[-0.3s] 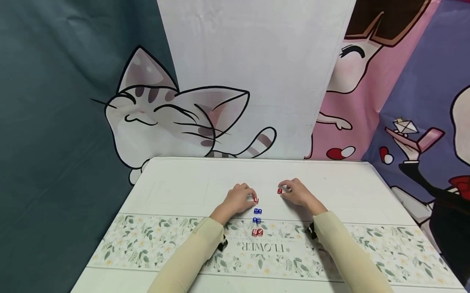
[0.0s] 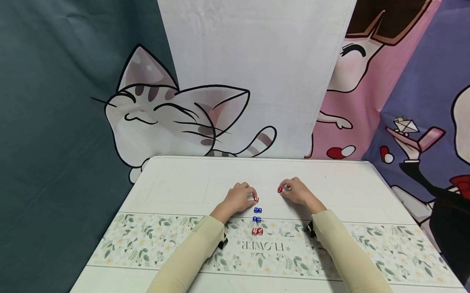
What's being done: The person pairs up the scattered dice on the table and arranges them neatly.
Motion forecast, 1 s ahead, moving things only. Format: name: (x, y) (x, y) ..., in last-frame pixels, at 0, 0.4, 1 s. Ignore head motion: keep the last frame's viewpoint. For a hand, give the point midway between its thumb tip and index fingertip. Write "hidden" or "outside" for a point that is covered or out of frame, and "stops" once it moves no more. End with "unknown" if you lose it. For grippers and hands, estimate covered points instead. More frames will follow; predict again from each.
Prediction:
red die with white dots: (280, 190) (278, 192) (271, 198)
right hand: (281, 193) (279, 195) (271, 201)

